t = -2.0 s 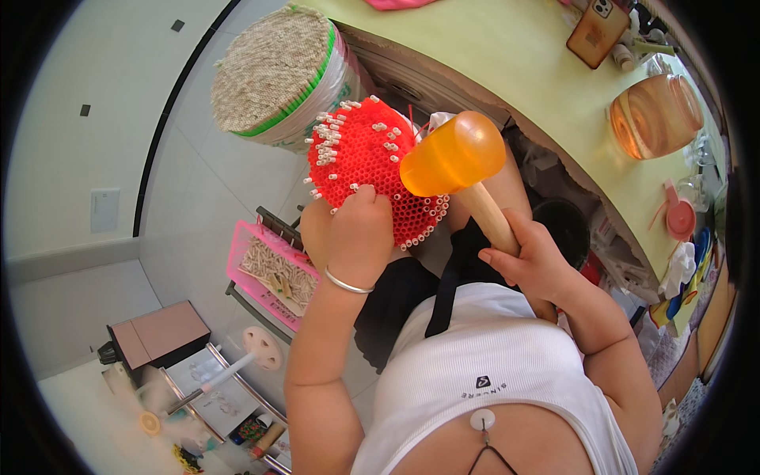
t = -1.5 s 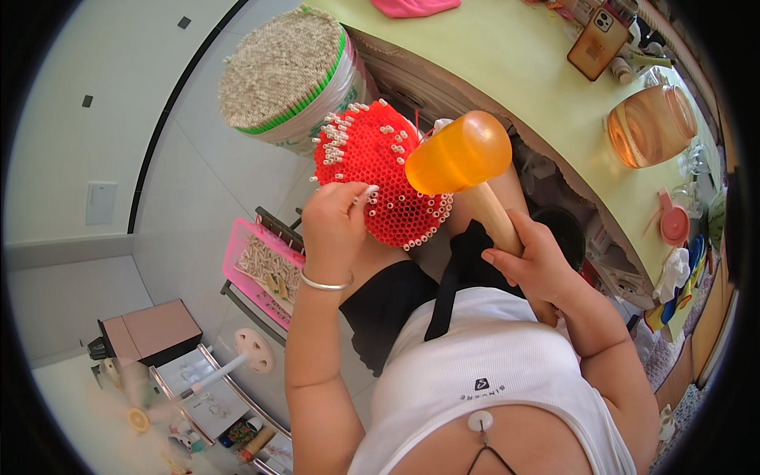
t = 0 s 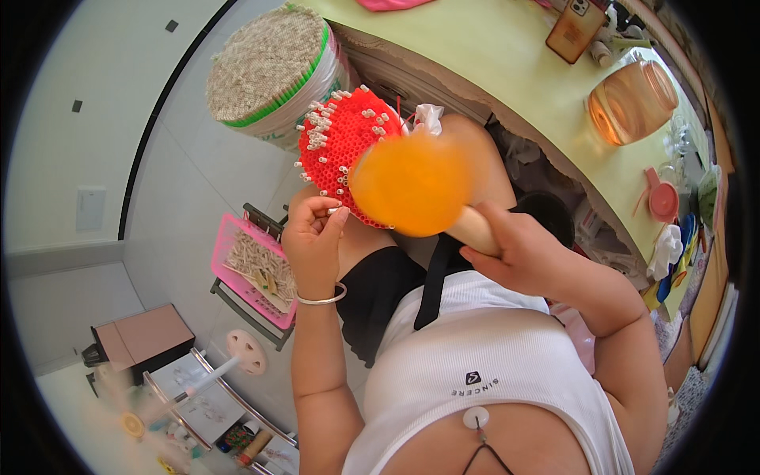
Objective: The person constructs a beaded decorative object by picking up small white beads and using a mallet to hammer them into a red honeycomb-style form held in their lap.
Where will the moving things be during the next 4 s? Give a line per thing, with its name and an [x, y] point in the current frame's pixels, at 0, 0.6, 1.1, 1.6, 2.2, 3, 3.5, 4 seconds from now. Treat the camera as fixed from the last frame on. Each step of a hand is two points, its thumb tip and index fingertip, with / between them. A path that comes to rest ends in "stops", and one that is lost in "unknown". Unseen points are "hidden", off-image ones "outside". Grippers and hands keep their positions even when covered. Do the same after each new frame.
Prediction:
orange mallet with wooden handle: [442, 209] [429, 159] [469, 169] [424, 210] [463, 151] [460, 125] [454, 132] [431, 120]
small white tube bead: [334, 210] [357, 201] hidden hidden hidden hidden hidden hidden
left hand: [344, 204]/[339, 200] [355, 204]/[350, 198] [388, 192]/[390, 192] [268, 227]/[263, 227] [305, 284]/[303, 285] [363, 136]/[359, 130] [360, 139]/[362, 142] [362, 131]/[357, 120]
right hand: [466, 253]/[477, 228] [459, 227]/[470, 209] [488, 236]/[494, 217] [463, 251]/[472, 230] [477, 226]/[483, 208] [469, 193]/[473, 177] [465, 197]/[474, 185] [448, 189]/[455, 176]

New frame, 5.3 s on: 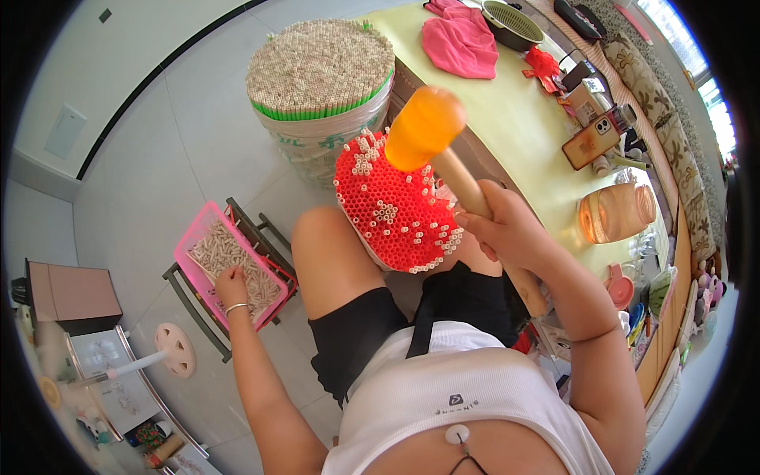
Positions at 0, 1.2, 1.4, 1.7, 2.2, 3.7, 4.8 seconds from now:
orange mallet with wooden handle: [443, 158] [492, 191] [484, 191] [467, 177] [433, 182] [487, 186] [449, 186]
small white tube bead: hidden hidden hidden [372, 165] [369, 165] [405, 175] hidden
left hand: [241, 266]/[240, 266] [404, 183]/[402, 183] [403, 180]/[397, 180] [369, 165]/[367, 164] [364, 163]/[361, 160] [404, 177]/[398, 174] [405, 187]/[400, 184]
right hand: [458, 218]/[471, 215] [492, 248]/[497, 244] [485, 249]/[488, 243] [471, 233]/[482, 218] [463, 236]/[474, 217] [490, 250]/[493, 240] [463, 242]/[474, 223]

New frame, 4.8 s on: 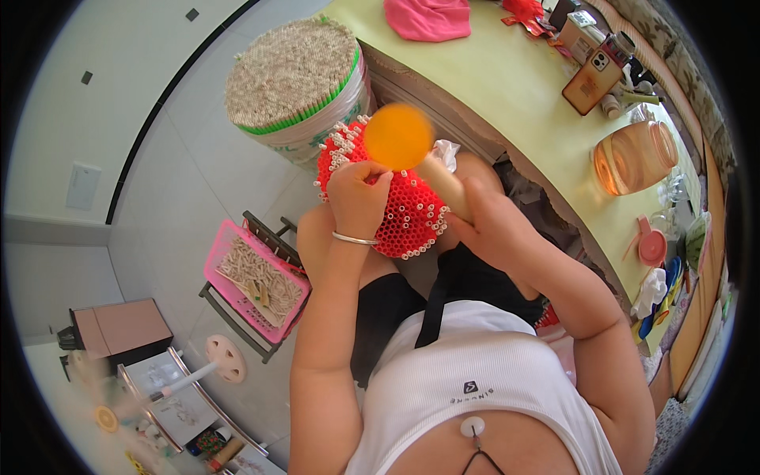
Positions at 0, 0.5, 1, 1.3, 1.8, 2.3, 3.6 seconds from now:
orange mallet with wooden handle: [425, 164] [410, 147] [451, 151] [463, 155] [422, 161] [430, 151] [487, 158]
left hand: [386, 173]/[381, 171] [381, 171]/[379, 171] [381, 175]/[377, 172] [388, 171]/[385, 171] [343, 178]/[340, 169] [275, 304]/[272, 303] [392, 167]/[390, 166]
right hand: [449, 220]/[461, 197] [450, 207]/[466, 186] [470, 219]/[485, 203] [480, 222]/[492, 211] [447, 235]/[461, 216] [446, 232]/[450, 206] [493, 228]/[496, 217]

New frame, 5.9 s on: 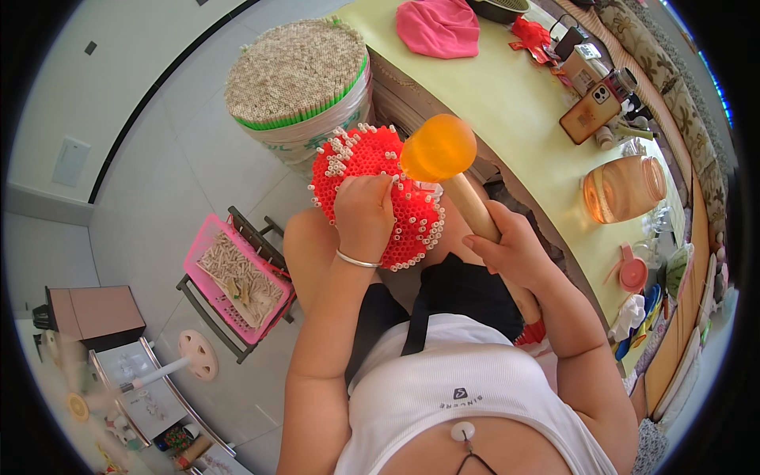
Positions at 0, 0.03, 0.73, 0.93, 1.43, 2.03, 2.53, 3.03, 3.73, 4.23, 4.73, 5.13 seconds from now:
orange mallet with wooden handle: [452, 179] [451, 179] [442, 171] [429, 172] [429, 182] [469, 186] [466, 193] [463, 198] [457, 197] [410, 208] [403, 191] [412, 203]
small white tube bead: [394, 178] [395, 178] [395, 182] [393, 182] [382, 185] [369, 189] hidden hidden hidden hidden hidden hidden
left hand: [391, 183]/[389, 180] [390, 183]/[389, 180] [390, 189]/[388, 189] [388, 188]/[387, 188] [389, 189]/[389, 187] [365, 188]/[362, 184] [384, 189]/[384, 189] [373, 187]/[373, 185] [382, 190]/[386, 190] [239, 263]/[235, 263] [266, 304]/[260, 300] [243, 249]/[239, 243]
right hand: [466, 241]/[475, 229] [464, 242]/[473, 229] [455, 230]/[467, 212] [455, 231]/[468, 214] [453, 232]/[465, 214] [477, 251]/[482, 233] [472, 258]/[478, 243] [469, 262]/[475, 249] [464, 264]/[468, 248] [430, 262]/[439, 243] [423, 249]/[432, 239] [430, 254]/[438, 248]

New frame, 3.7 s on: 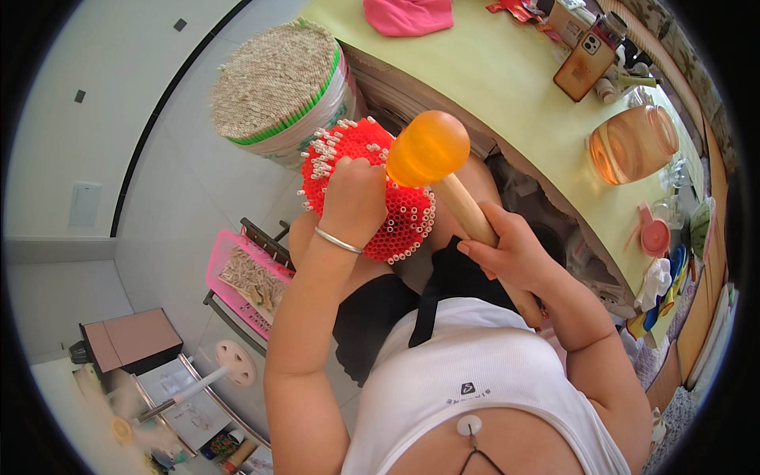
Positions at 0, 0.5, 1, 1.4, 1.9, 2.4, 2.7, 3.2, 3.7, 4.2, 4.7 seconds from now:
orange mallet with wooden handle: [445, 180] [399, 198] [387, 184] [399, 194] [450, 165] [429, 180] [421, 185] [393, 183] [417, 178] [437, 186] [417, 192]
small white tube bead: hidden hidden hidden hidden hidden hidden hidden hidden [278, 229] [311, 207] [357, 177]
left hand: [372, 184]/[376, 183] [258, 271]/[255, 272] [292, 306]/[286, 302] [256, 259]/[251, 254] [362, 182]/[359, 175] [364, 185]/[367, 181] [258, 228]/[256, 224] [300, 299]/[295, 301] [276, 237]/[276, 238] [343, 197]/[344, 198] [354, 181]/[353, 177]
right hand: [461, 250]/[466, 232] [426, 251]/[435, 230] [414, 239]/[425, 227] [423, 244]/[433, 236] [461, 233]/[465, 223] [446, 245]/[449, 228] [428, 243]/[440, 221] [423, 236]/[430, 217] [442, 241]/[448, 231] [458, 250]/[466, 239] [440, 253]/[451, 237]

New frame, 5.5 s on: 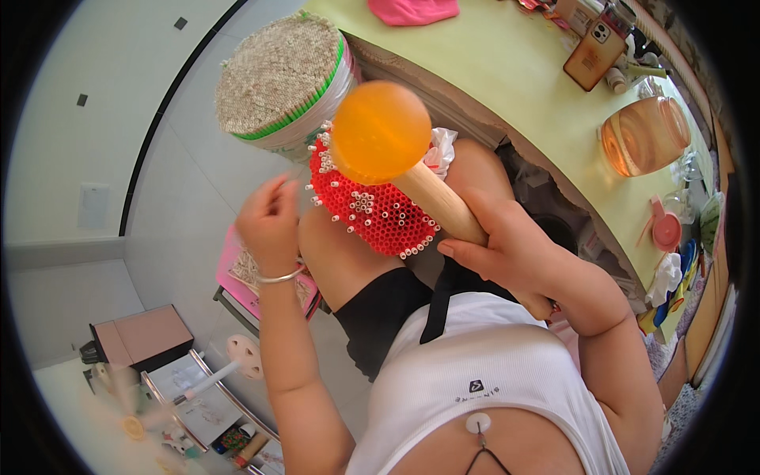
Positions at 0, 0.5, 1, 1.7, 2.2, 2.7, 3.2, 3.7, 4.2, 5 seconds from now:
orange mallet with wooden handle: [410, 175] [437, 147] [449, 173] [446, 176] [448, 175] [441, 167] [401, 115] [447, 163] [446, 172] [422, 160]
small white tube bead: hidden hidden [274, 233] [377, 171] [379, 174] hidden hidden hidden hidden hidden
left hand: [295, 188]/[290, 181] [308, 290]/[305, 289] [276, 241]/[273, 238] [373, 171]/[370, 167] [372, 174]/[371, 171] [367, 165]/[362, 158] [299, 289]/[292, 289] [291, 284]/[285, 283] [360, 175]/[353, 169] [316, 186]/[312, 172]
right hand: [442, 248]/[459, 224] [450, 222]/[457, 199] [467, 235]/[471, 223] [463, 235]/[472, 224] [461, 233]/[475, 225] [461, 230]/[465, 212] [433, 195]/[445, 183] [461, 227]/[467, 207] [458, 232]/[464, 218] [439, 235]/[447, 204]

